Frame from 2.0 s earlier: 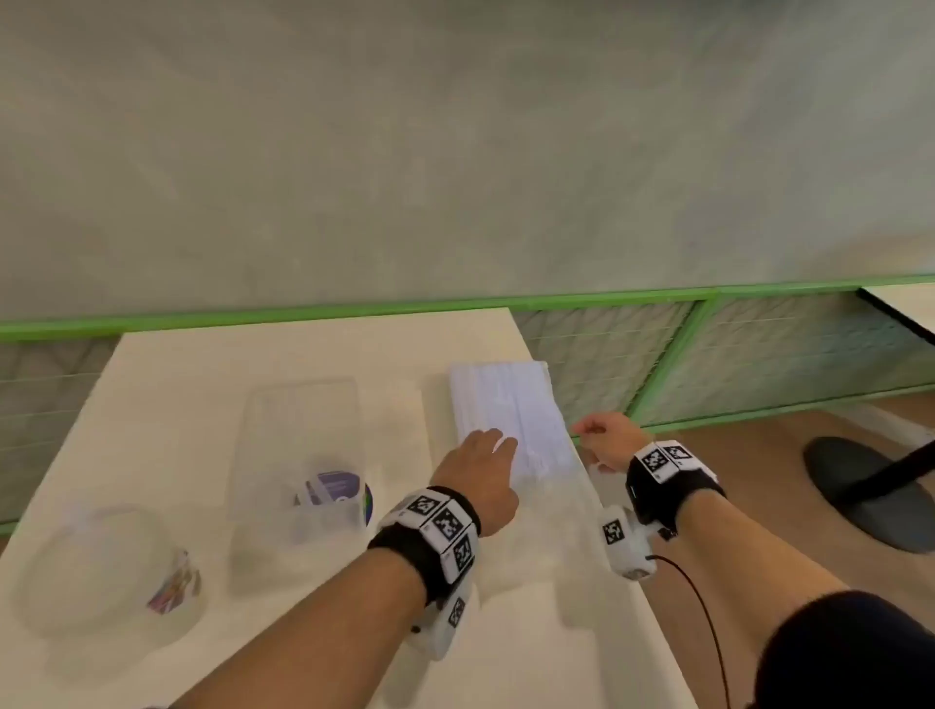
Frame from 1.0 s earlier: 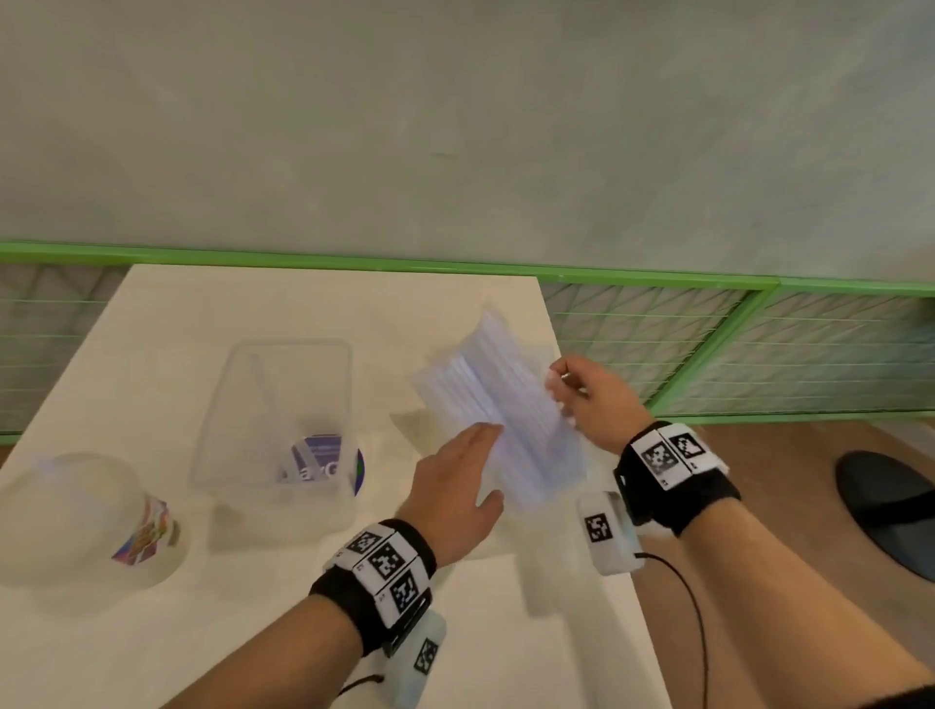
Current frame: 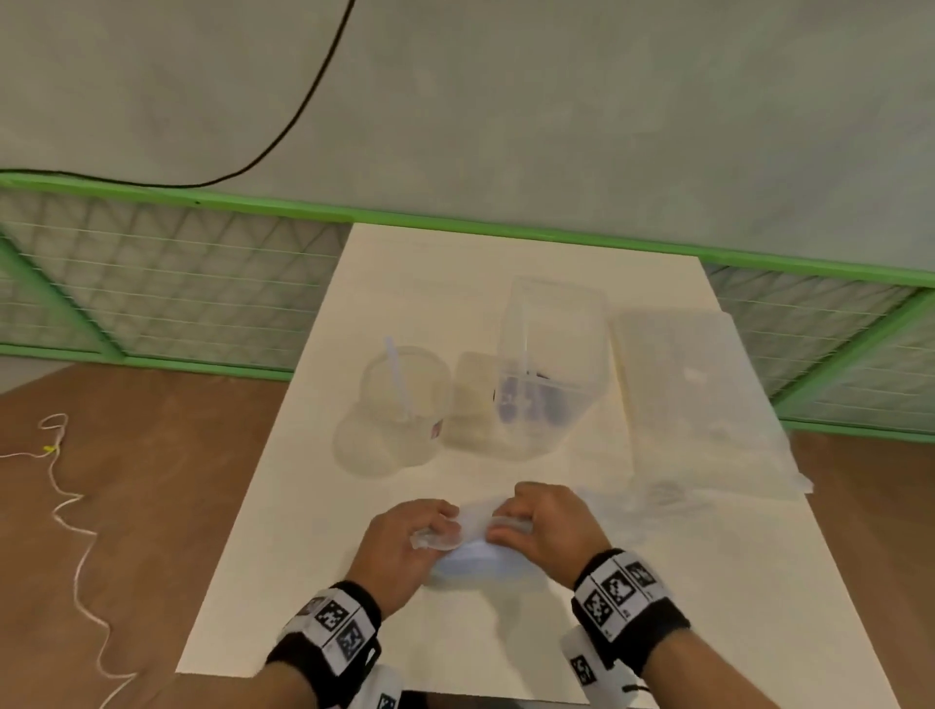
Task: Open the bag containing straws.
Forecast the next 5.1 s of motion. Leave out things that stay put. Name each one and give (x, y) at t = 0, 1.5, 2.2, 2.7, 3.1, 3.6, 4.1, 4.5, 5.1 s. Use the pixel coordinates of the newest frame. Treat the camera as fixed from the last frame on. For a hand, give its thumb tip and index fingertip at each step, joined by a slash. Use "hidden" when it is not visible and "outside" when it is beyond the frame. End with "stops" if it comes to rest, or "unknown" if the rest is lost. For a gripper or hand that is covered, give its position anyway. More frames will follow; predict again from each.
clear plastic bag of wrapped straws: (485, 544) (539, 526) (519, 511) (520, 520) (529, 516) (541, 530) (535, 562) (540, 539) (524, 534)
left hand: (456, 546)/(459, 539) (449, 517)/(458, 525) (393, 489)/(400, 489) (415, 495)/(408, 498) (442, 525)/(439, 504) (430, 542)/(470, 519) (438, 533)/(438, 536) (426, 544)/(431, 493) (408, 569)/(435, 473)
right hand: (483, 528)/(499, 533) (456, 510)/(456, 513) (678, 488)/(681, 493) (652, 499)/(653, 502) (639, 532)/(639, 459) (656, 553)/(631, 454) (655, 556)/(605, 565) (661, 557)/(610, 468) (635, 560)/(591, 473)

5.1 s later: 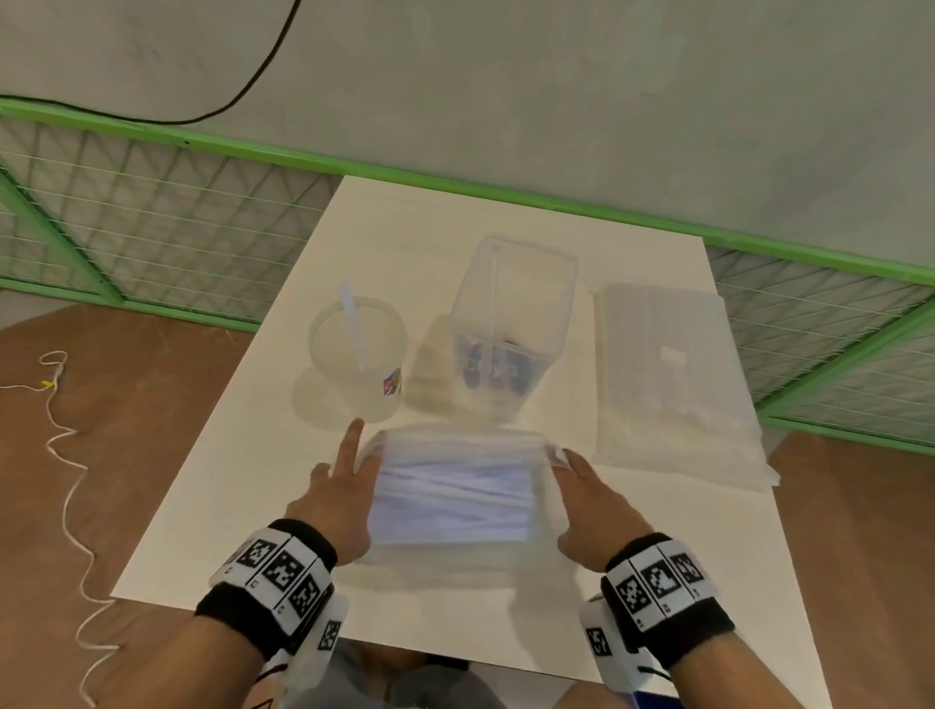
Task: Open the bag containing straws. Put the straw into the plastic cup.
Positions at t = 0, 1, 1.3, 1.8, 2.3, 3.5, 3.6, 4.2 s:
clear plastic bag of wrapped straws: (457, 496) (437, 486) (417, 476) (411, 483) (416, 449) (396, 472) stops
left hand: (343, 520)/(382, 429) (326, 487)/(367, 442) (327, 471)/(355, 400) (322, 505)/(351, 405) (306, 511)/(338, 394) (323, 517)/(331, 402) stops
right hand: (573, 532)/(541, 443) (550, 511)/(531, 461) (490, 494)/(470, 490) (477, 495)/(452, 469) (558, 495)/(522, 436) (379, 462)/(367, 442) (380, 462)/(366, 442) (382, 468)/(375, 455)

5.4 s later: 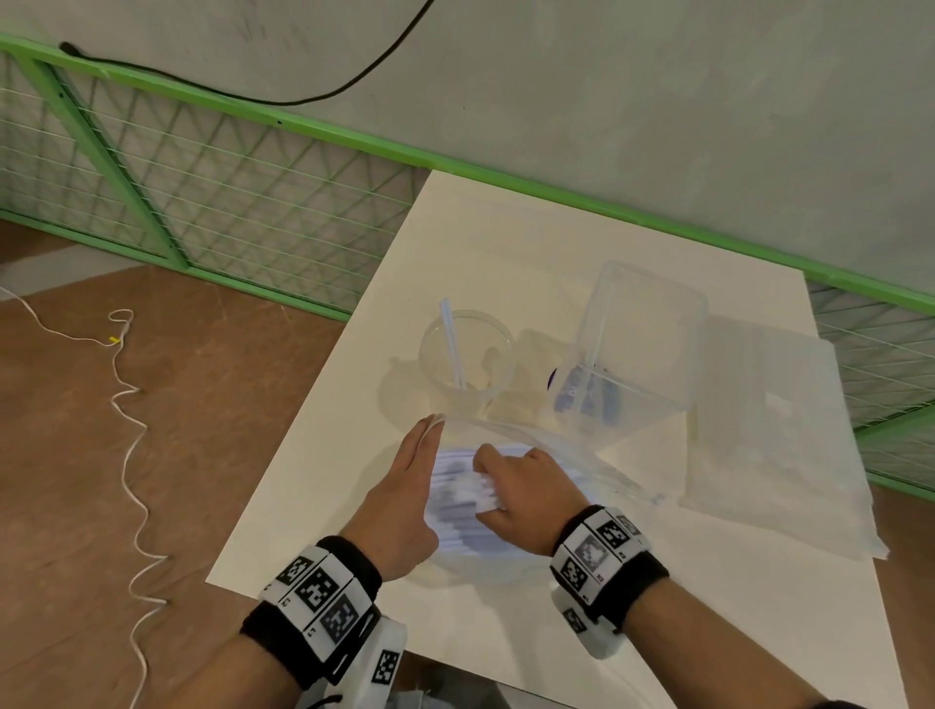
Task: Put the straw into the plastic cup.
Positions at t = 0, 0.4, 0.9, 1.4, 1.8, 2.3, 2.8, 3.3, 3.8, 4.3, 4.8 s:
bunch of white wrapped straws: (482, 490) (537, 453) (590, 425) (577, 259) (451, 349) (451, 349) (451, 349) (451, 349) (451, 349) hidden hidden
bunch of white wrapped straws: hidden hidden hidden hidden hidden hidden hidden (489, 518) (642, 346) (474, 336) hidden
right hand: (479, 500)/(479, 468) (509, 455)/(540, 471) (584, 390)/(592, 401) (569, 205)/(581, 228) (455, 326)/(512, 250) (501, 524)/(470, 487) (484, 552)/(479, 525) (479, 528)/(482, 502) (589, 311)/(588, 345) (452, 305)/(490, 258) (424, 410)/(511, 299)

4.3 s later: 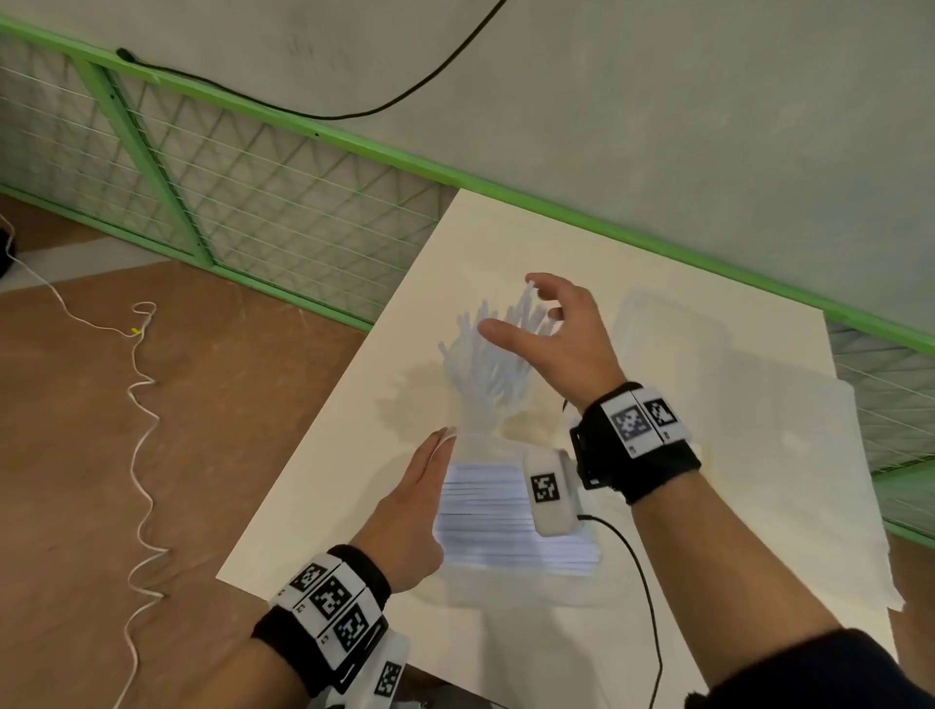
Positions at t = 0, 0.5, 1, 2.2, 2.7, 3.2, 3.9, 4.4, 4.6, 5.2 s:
clear plastic bag of wrapped straws: (511, 515) (500, 510) (503, 512) (499, 507) (499, 511) (499, 512) (502, 510) (521, 512) (536, 520) (535, 523)
left hand: (422, 542)/(453, 433) (422, 538)/(446, 429) (417, 537)/(445, 431) (415, 539)/(447, 432) (413, 540)/(447, 435) (411, 537)/(449, 435) (413, 533)/(448, 431) (444, 542)/(485, 435) (463, 547)/(510, 443) (451, 547)/(497, 438)
right hand: (483, 324)/(521, 281) (449, 424)/(540, 321) (432, 360)/(455, 287) (496, 358)/(544, 305) (456, 333)/(478, 283) (475, 312)/(489, 262) (476, 307)/(478, 301) (494, 559)/(472, 536) (499, 617)/(492, 579) (497, 607)/(503, 584)

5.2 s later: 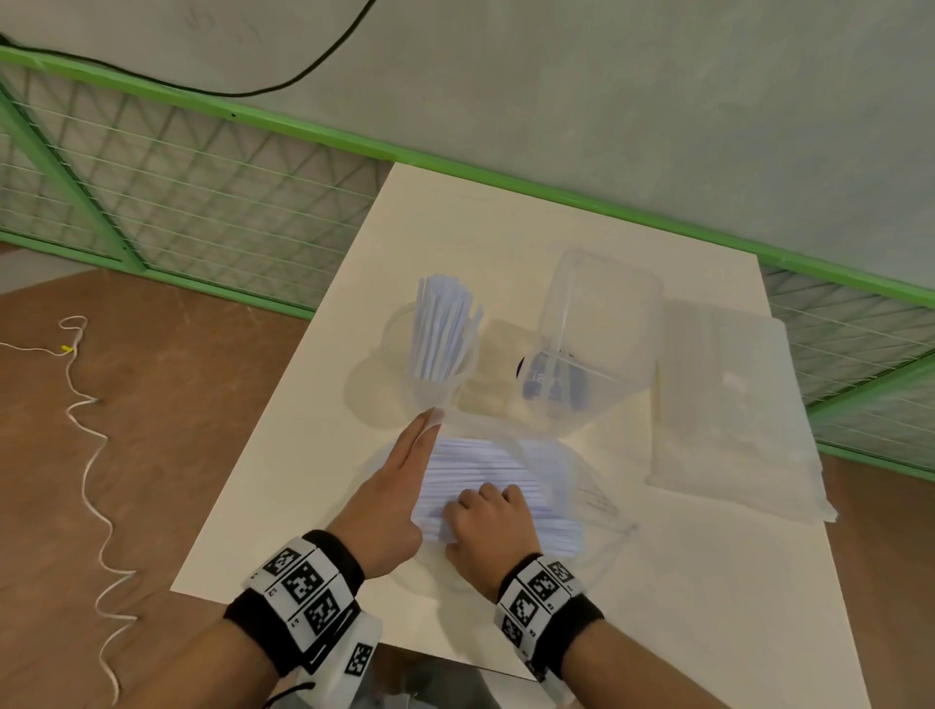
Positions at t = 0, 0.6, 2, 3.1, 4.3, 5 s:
clear plastic bag of wrapped straws: (489, 488) (462, 481) (466, 489) (480, 485) (474, 480) (471, 481)
bunch of white wrapped straws: hidden hidden hidden hidden (475, 508) (543, 309)
left hand: (409, 524)/(443, 410) (384, 518)/(401, 405) (385, 524)/(408, 412) (403, 533)/(429, 421) (385, 521)/(418, 413) (384, 520)/(412, 411)
right hand: (465, 575)/(468, 552) (477, 448)/(492, 470) (442, 296)/(440, 251) (477, 579)/(470, 564) (459, 513)/(483, 521) (498, 295)/(501, 318)

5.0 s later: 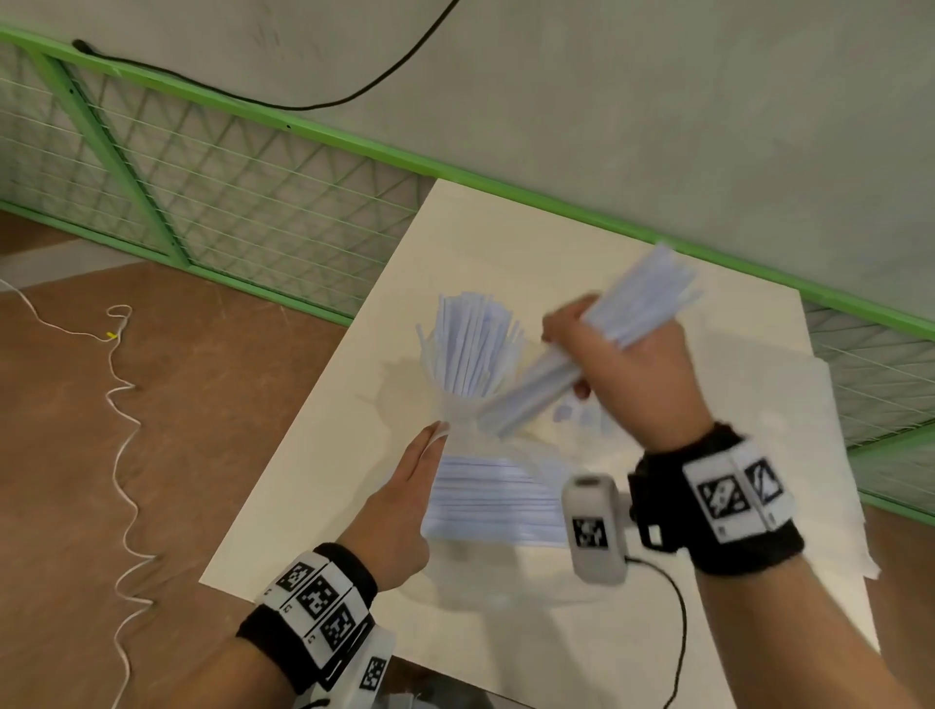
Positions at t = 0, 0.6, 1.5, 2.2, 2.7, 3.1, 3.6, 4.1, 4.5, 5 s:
clear plastic bag of wrapped straws: (500, 501) (491, 500) (483, 495) (476, 493) (465, 501) (503, 498) stops
bunch of white wrapped straws: (593, 339) (484, 344) hidden hidden hidden hidden hidden hidden hidden hidden
left hand: (410, 533)/(446, 427) (402, 533)/(438, 423) (395, 525)/(431, 418) (387, 525)/(421, 417) (399, 519)/(432, 422) (430, 528)/(464, 435) (419, 535)/(452, 436) (415, 539)/(452, 441) (410, 537)/(447, 438) (410, 533)/(448, 437)
right hand: (550, 323)/(551, 345) (466, 282)/(520, 224) (404, 332)/(430, 257) (443, 299)/(442, 298) (469, 447)/(448, 451) (494, 583)/(478, 545) (496, 592)/(487, 569) (487, 544)/(484, 536) (476, 549)/(477, 532) (491, 579)/(478, 556)

